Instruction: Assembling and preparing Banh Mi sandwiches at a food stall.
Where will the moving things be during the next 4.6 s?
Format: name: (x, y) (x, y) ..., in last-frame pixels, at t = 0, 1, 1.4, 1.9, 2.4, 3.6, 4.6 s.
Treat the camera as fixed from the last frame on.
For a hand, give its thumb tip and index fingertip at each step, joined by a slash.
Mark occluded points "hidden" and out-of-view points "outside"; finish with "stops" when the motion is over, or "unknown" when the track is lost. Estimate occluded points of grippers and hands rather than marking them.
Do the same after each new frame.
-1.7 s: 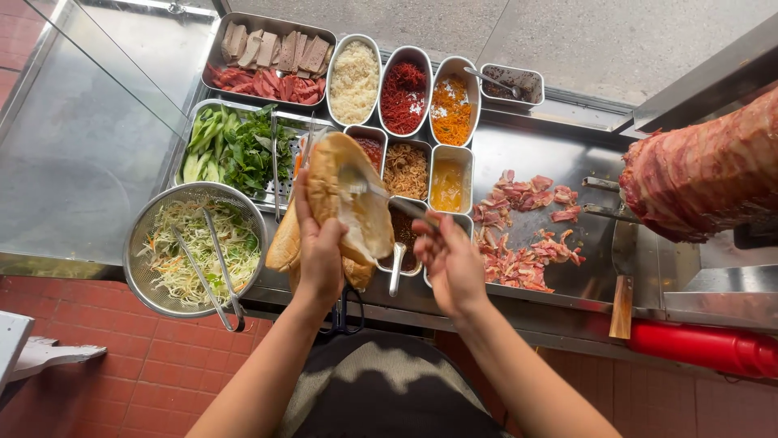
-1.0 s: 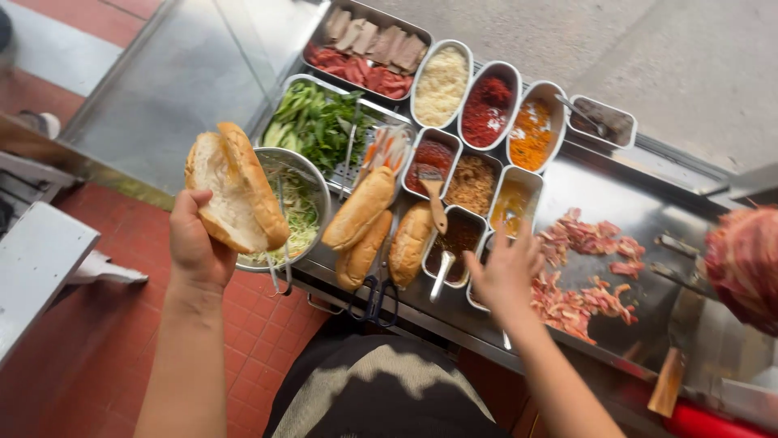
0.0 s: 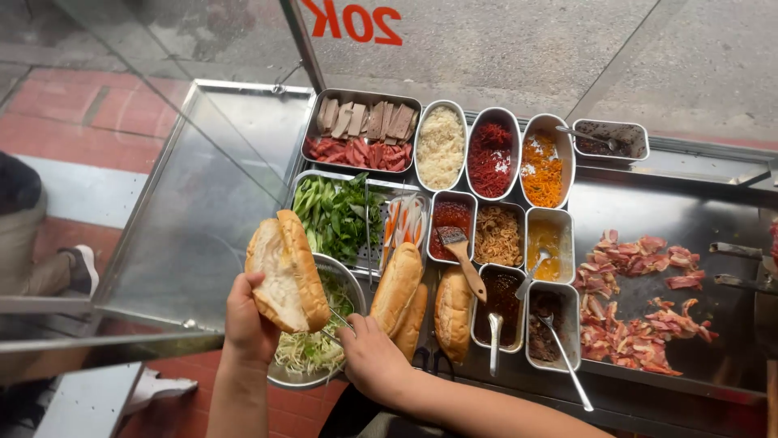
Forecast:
split baguette: (287, 273) (310, 180) (325, 175) (316, 168) (316, 177) (315, 153) (327, 165)
metal tongs: (339, 320) (364, 123) (363, 117) (371, 145) (378, 116) (360, 158) (412, 141)
narrow pork loaf slice: hidden hidden (334, 97) (323, 143) (319, 166) hidden hidden
pale pork loaf slice: hidden hidden hidden hidden (368, 107) (319, 139) (333, 179)
left hand: (257, 270)/(278, 253) (297, 172)/(300, 163) (314, 168)/(308, 157) (305, 167)/(297, 149) (305, 172)/(301, 157) (308, 165)/(289, 140) (313, 171)/(307, 149)
right hand: (355, 359)/(342, 330) (379, 141)/(379, 125) (377, 133)/(375, 119) (392, 155)/(387, 139) (384, 129)/(390, 121) (383, 176)/(380, 147) (423, 157)/(426, 138)

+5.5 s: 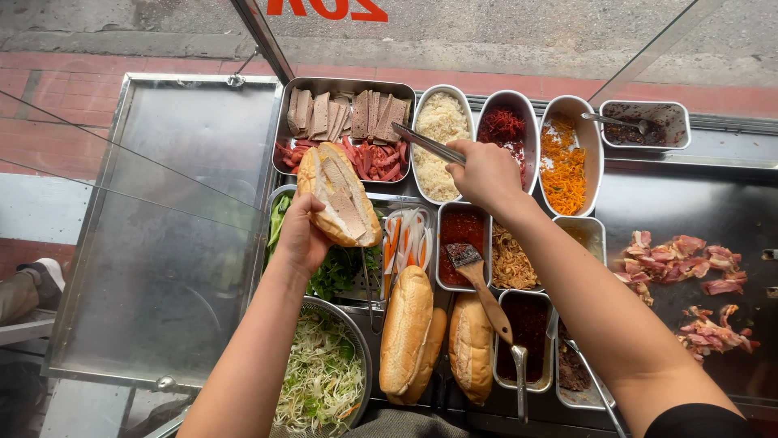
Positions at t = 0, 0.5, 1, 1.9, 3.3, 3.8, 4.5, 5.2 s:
split baguette: (338, 195) (334, 196) (338, 196) (338, 196) (326, 205) (325, 209) (323, 217) (331, 211)
metal tongs: (435, 146) (427, 145) (432, 147) (434, 144) (381, 222) (390, 246) (401, 186) (364, 207)
pale pork loaf slice: (346, 212) (342, 212) (345, 213) (347, 213) (340, 228) (339, 231) (337, 235) (349, 238)
brownish pork loaf slice: hidden hidden (393, 121) (398, 117) (314, 189) (317, 199) (314, 206) (329, 209)
left hand: (322, 205)/(323, 174) (316, 206)/(318, 175) (320, 206)/(325, 176) (321, 205)/(325, 177) (310, 224)/(305, 188) (307, 225)/(319, 199) (302, 228)/(315, 204) (312, 233)/(312, 192)
right hand: (449, 167)/(447, 148) (449, 161)/(441, 142) (447, 164)/(449, 144) (448, 167)/(450, 150) (415, 254)/(407, 221) (415, 283)/(417, 255) (414, 205)/(416, 186) (392, 240)/(395, 207)

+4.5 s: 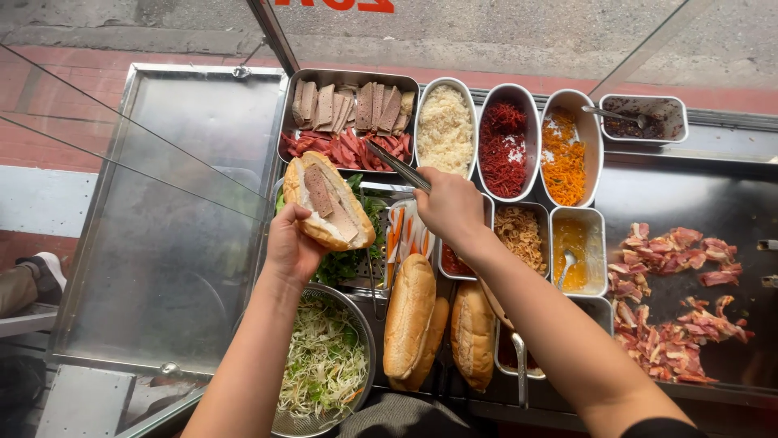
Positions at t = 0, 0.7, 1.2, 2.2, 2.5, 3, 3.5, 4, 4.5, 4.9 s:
split baguette: (328, 201) (336, 195) (323, 197) (337, 194) (339, 198) (346, 199) (375, 192) (389, 199) (375, 216) (422, 254)
metal tongs: (405, 172) (370, 187) (392, 169) (383, 192) (375, 204) (471, 181) (483, 179) (430, 222) (469, 306) (509, 313)
brownish pork loaf slice: (319, 191) (334, 194) (317, 195) (333, 192) (337, 198) (343, 196) (371, 188) hidden hidden hidden
short red sausage strip: hidden (330, 161) (309, 169) (322, 168) (325, 169) (335, 172) (363, 165) (357, 178) (351, 192) (410, 215)
long red sausage strip: hidden hidden hidden (352, 224) (352, 229) (357, 231) (385, 222) (406, 234) hidden hidden
pinch of pale pork floss: hidden hidden hidden hidden hidden hidden (441, 135) (384, 195) (381, 249) (432, 275)
left hand: (308, 210)/(319, 188) (318, 215)/(317, 177) (302, 211)/(315, 187) (320, 218)/(320, 176) (325, 223)/(313, 176) (326, 216)/(333, 179) (356, 206)/(369, 183) (369, 224)/(367, 180) (355, 240)/(370, 212) (407, 289)/(390, 228)
right hand: (417, 190)/(420, 172) (396, 219)/(400, 188) (407, 195)/(414, 171) (408, 228)/(412, 202) (401, 238)/(401, 204) (483, 205)/(495, 179) (498, 216)/(504, 191) (447, 263)/(456, 228) (500, 355)/(508, 310) (540, 363)/(537, 316)

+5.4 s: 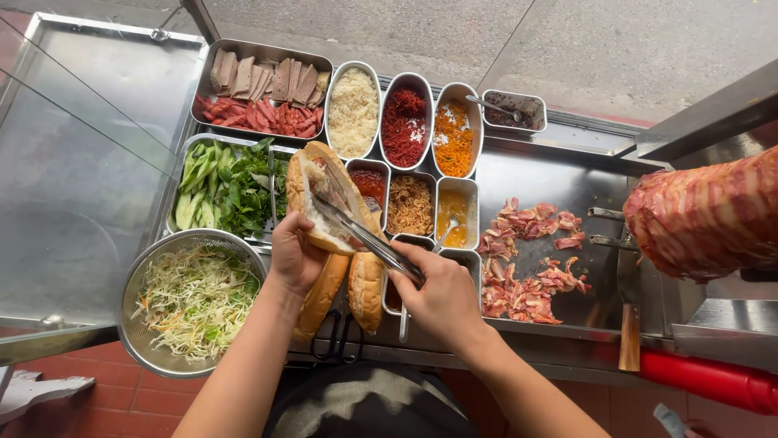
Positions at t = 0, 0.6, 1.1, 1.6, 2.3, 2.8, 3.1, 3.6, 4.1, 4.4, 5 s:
split baguette: (331, 198) (301, 219) (325, 205) (339, 187) (334, 174) (349, 196) (343, 202) (362, 203) (377, 202) (346, 197) (348, 219)
metal tongs: (370, 241) (427, 164) (420, 157) (425, 168) (404, 238) (438, 198) (477, 166) (482, 167) (410, 215) (420, 261) (401, 262)
pinch of pale pork floss: (331, 217) (303, 236) (328, 223) (342, 200) hidden hidden hidden hidden hidden hidden hidden
pinch of red shredded jerky: hidden hidden (397, 140) (391, 127) (327, 170) (343, 198) (337, 208) (356, 206) (379, 220) (357, 222) hidden
pinch of orange shredded jerky: hidden hidden hidden hidden hidden hidden (455, 148) (458, 137) (370, 170) (345, 204) (344, 223)
left hand: (311, 221)/(322, 192) (278, 236)/(292, 207) (302, 222)/(317, 199) (320, 200)/(332, 178) (315, 192)/(331, 168) (328, 203)/(341, 182) (322, 205)/(339, 185) (344, 202)/(356, 184) (360, 222)/(370, 213) (330, 218)/(344, 190) (334, 243)/(345, 221)
right hand: (393, 273)/(396, 243) (444, 186)/(445, 168) (435, 176)/(436, 159) (440, 201)/(444, 180) (426, 277)/(430, 243) (447, 232)/(456, 198) (484, 185)/(492, 177) (492, 192)/(499, 176) (429, 261)/(442, 227) (441, 300)/(445, 266) (422, 303)/(426, 268)

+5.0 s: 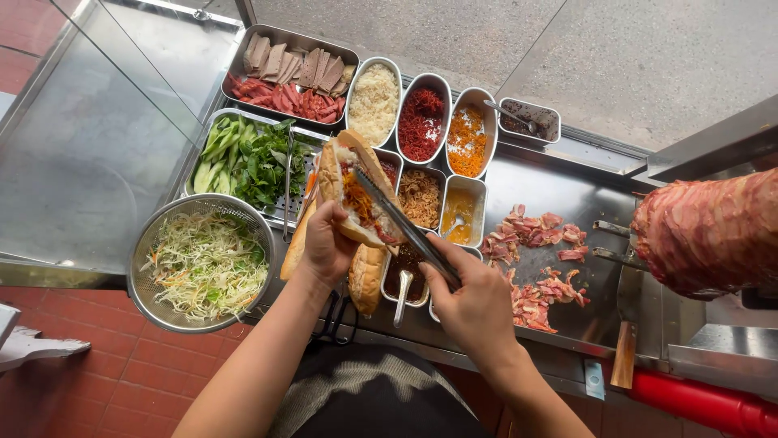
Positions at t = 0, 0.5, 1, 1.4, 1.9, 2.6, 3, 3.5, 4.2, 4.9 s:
split baguette: (360, 190) (370, 208) (367, 214) (333, 239) (279, 238) (317, 252) (320, 254) (368, 218) (374, 191) (371, 195)
metal tongs: (407, 227) (413, 230) (438, 267) (546, 276) (524, 279) (423, 210) (423, 215) (449, 228) (419, 271) (425, 278)
pinch of orange shredded jerky: (356, 195) (366, 207) (359, 211) (322, 225) (264, 225) (310, 243) (315, 247) (365, 214) hidden hidden
pinch of fried shallots: hidden hidden hidden hidden hidden hidden (413, 194) (427, 186) (369, 189) (366, 195)
left hand: (344, 211)/(357, 193) (352, 233)/(354, 191) (346, 235)/(361, 211) (314, 229)/(338, 210) (255, 236)/(277, 205) (293, 254)/(318, 234) (298, 254)/(319, 237) (353, 223)/(354, 195) (348, 203)/(365, 193) (347, 205)/(365, 192)
right hand: (423, 268)/(430, 237) (428, 273)/(440, 237) (450, 320)/(461, 285) (538, 305)/(556, 297) (516, 308)/(544, 298) (428, 239)/(445, 220) (431, 243)/(442, 221) (458, 262)/(467, 237) (437, 320)/(445, 282) (443, 326)/(449, 288)

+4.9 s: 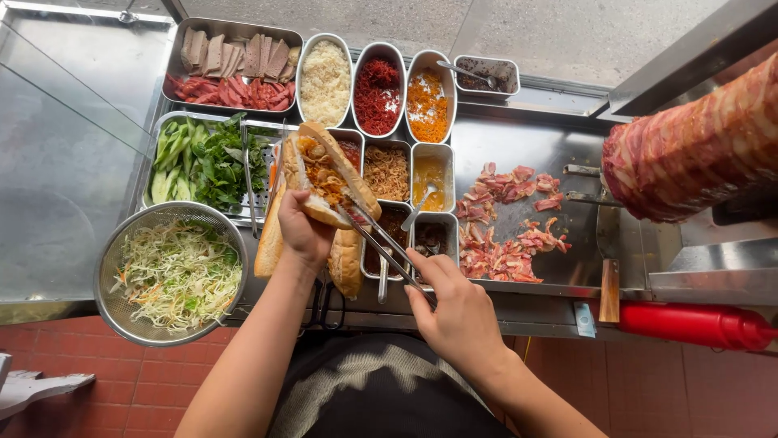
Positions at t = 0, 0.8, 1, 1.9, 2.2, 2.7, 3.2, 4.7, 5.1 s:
split baguette: (328, 175) (386, 194) (401, 201) (416, 203) (388, 200) (393, 213) (412, 213) (310, 260) (313, 261)
metal tongs: (387, 247) (482, 245) (499, 244) (452, 251) (522, 241) (515, 261) (462, 286) (516, 260) (516, 260)
metal sauce ladle: (383, 276) (383, 276) (383, 276) (383, 276) (383, 276) (383, 276) (383, 276) (383, 276) (407, 253)
pinch of fried shallots: (323, 176) (380, 196) (396, 201) hidden hidden hidden hidden hidden hidden
clump of grilled meat slices: hidden (474, 208) (485, 207) (413, 205) (377, 195) (383, 206) (408, 208) (303, 255) (310, 258)
clump of grilled meat slices: hidden hidden hidden hidden hidden (491, 224) (427, 242) (317, 286) (320, 287)
left hand: (305, 190)/(322, 173) (363, 198)/(381, 178) (379, 205)/(397, 183) (393, 219)/(398, 189) (367, 214)/(380, 186) (370, 221)/(387, 199) (391, 226)/(402, 202) (294, 283)/(310, 249) (298, 284)/(316, 254)
right hand: (411, 291)/(412, 253) (486, 276)/(502, 254) (504, 278)/(512, 257) (469, 293)/(476, 259) (526, 273)/(541, 250) (522, 292)/(529, 269) (487, 334)/(492, 290) (394, 311)/(384, 291) (436, 261)/(430, 257)

